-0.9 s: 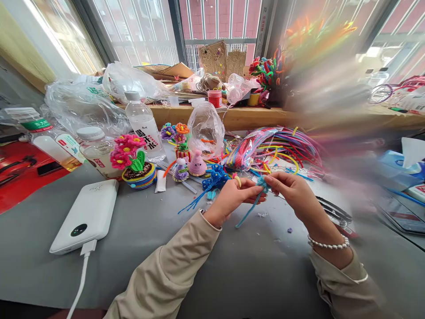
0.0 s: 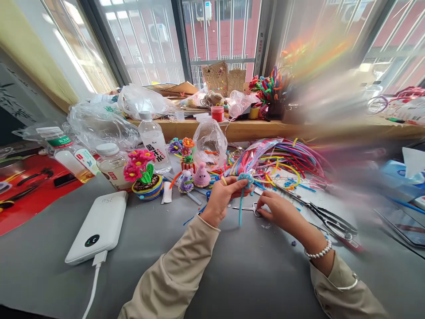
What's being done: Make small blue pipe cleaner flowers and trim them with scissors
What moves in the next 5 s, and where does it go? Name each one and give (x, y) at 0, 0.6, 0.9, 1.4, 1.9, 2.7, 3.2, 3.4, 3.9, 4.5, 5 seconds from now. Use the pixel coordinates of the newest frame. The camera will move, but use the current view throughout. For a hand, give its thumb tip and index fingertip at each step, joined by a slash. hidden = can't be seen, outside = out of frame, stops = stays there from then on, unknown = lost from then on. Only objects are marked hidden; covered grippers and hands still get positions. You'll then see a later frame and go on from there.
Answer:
light blue pipe cleaner flower: (244, 182) (242, 171) (249, 169) (244, 170) (249, 171) (252, 173) (251, 172) (247, 168) (238, 165) (255, 174) (259, 179)
small silver scissors: (251, 209) (267, 196) (269, 188) (263, 185) (259, 194) (261, 197) (263, 194) (271, 187) (299, 180) (267, 194) (266, 195)
left hand: (250, 181)/(246, 182) (247, 169)/(242, 170) (254, 167)/(246, 169) (247, 167)/(243, 172) (249, 169)/(245, 176) (253, 172)/(248, 178) (252, 171)/(245, 173) (249, 171)/(243, 170) (241, 167)/(238, 168) (259, 179)/(253, 179) (262, 182)/(257, 183)
right hand: (260, 208)/(258, 209) (265, 199)/(266, 202) (263, 192)/(259, 194) (260, 191)/(259, 196) (261, 203)/(256, 214) (255, 203)/(260, 214) (257, 200)/(262, 213) (270, 191)/(263, 206) (297, 183)/(283, 190) (268, 203)/(258, 207) (266, 203)/(262, 212)

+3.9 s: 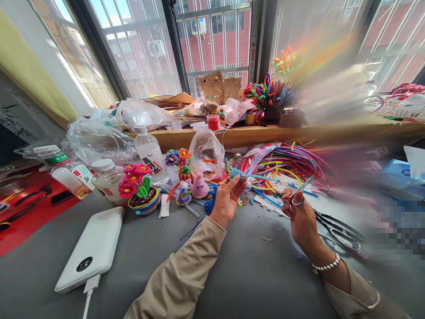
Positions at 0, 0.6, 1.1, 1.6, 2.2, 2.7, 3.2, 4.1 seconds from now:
light blue pipe cleaner flower: (236, 175) (253, 185) (258, 189) (256, 188) (254, 187) (253, 187) (254, 188) (251, 183)
small silver scissors: (299, 191) (266, 207) (266, 208) (264, 209) (264, 209) (263, 210) (264, 209) (265, 208)
left hand: (239, 178)/(236, 179) (258, 190)/(252, 190) (262, 192)/(256, 194) (261, 191)/(256, 194) (260, 190)/(252, 194) (258, 190)/(251, 194) (260, 191)/(251, 195) (256, 187)/(249, 188)
right hand: (297, 192)/(285, 200) (268, 216)/(259, 220) (267, 217)/(264, 224) (264, 220)/(263, 226) (265, 218)/(266, 226) (264, 217)/(264, 229) (265, 215)/(265, 229) (266, 213)/(267, 226)

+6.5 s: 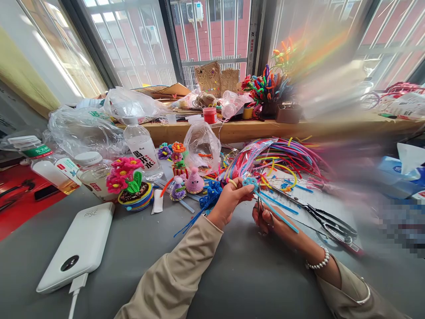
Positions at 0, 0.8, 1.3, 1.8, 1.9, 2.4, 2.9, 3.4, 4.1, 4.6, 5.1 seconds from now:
light blue pipe cleaner flower: (250, 183) (242, 177) (250, 181) (254, 184) stops
small silver scissors: (260, 206) (263, 201) (266, 195) (262, 202) stops
left hand: (257, 187)/(247, 189) (248, 180)/(243, 179) (254, 184)/(248, 189) (259, 188)/(249, 191) stops
right hand: (265, 210)/(258, 224) (258, 204)/(264, 217) (270, 207)/(259, 214) (267, 214)/(263, 221) (266, 213)/(262, 222) (263, 211)/(264, 220) (264, 211)/(260, 221) (262, 211)/(267, 220) (264, 213)/(262, 222) (261, 212)/(264, 222) (266, 213)/(263, 224)

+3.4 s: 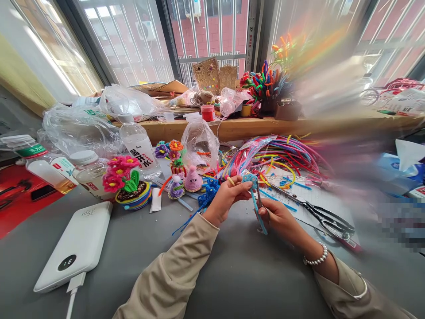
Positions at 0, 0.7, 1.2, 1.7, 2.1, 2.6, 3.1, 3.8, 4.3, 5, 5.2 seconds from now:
small silver scissors: (259, 198) (259, 199) (258, 197) (260, 198) (259, 197) (264, 201) (263, 203) (262, 200) (270, 193) (261, 200) (264, 197)
left hand: (254, 183)/(245, 184) (253, 184)/(246, 187) (253, 184)/(245, 186) (255, 185)/(245, 187) (252, 184)/(247, 186) (253, 187)/(247, 190) (254, 189)/(245, 195) (252, 186)/(245, 191) (253, 185)/(248, 187) (258, 190)/(254, 193) (256, 188)/(250, 192)
right hand: (260, 208)/(265, 217) (261, 210)/(260, 219) (259, 209)/(262, 219) (263, 210)/(261, 221) (261, 209)/(264, 220) (266, 214)/(269, 222) (263, 218)/(269, 224) (258, 212)/(272, 223) (271, 203)/(263, 215) (264, 212)/(263, 223) (261, 206)/(270, 222)

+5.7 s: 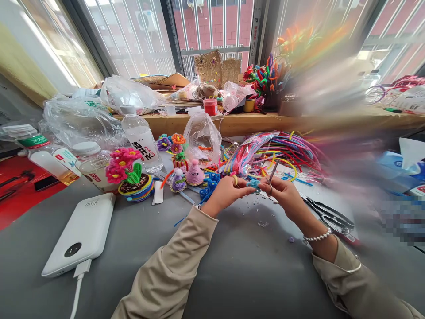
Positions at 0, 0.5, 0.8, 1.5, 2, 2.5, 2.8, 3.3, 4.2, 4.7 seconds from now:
light blue pipe cleaner flower: (254, 184) (261, 184) (275, 176) (258, 180) (257, 184) (250, 175) (250, 175) (254, 176) stops
small silver scissors: (272, 176) (278, 178) (292, 176) (278, 178) (276, 180) (265, 186) (257, 194) stops
left hand: (259, 190)/(247, 199) (252, 188)/(252, 192) (240, 169)/(239, 170) (251, 172)/(250, 177) (260, 182)/(258, 181) (251, 175)/(247, 174) (250, 176)/(246, 174) (251, 179)/(246, 177) (253, 180)/(249, 182) (253, 180)/(249, 182)
right hand: (259, 185)/(261, 190) (267, 185)/(268, 190) (279, 177)/(279, 181) (264, 184)/(266, 190) (262, 186)/(263, 192) (260, 194)/(252, 204) (253, 203)/(251, 212) (254, 205)/(251, 211) (258, 202)/(257, 213) (256, 203)/(252, 210)

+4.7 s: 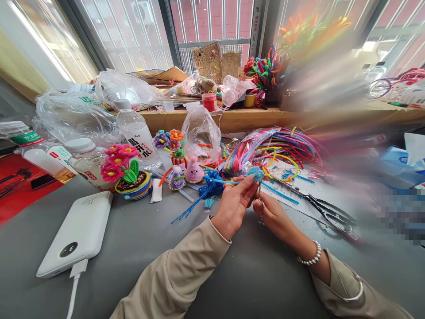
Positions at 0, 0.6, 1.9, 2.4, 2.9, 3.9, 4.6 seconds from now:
left hand: (254, 178)/(249, 180) (254, 178)/(251, 180) (253, 173)/(241, 169) (252, 173)/(240, 169) (253, 174)/(242, 170) (252, 173)/(241, 167) (258, 179)/(244, 170)
right hand: (256, 201)/(252, 208) (256, 199)/(252, 206) (261, 203)/(258, 215) (259, 202)/(258, 215) (262, 202)/(259, 216) (266, 203)/(258, 212) (266, 206)/(258, 213)

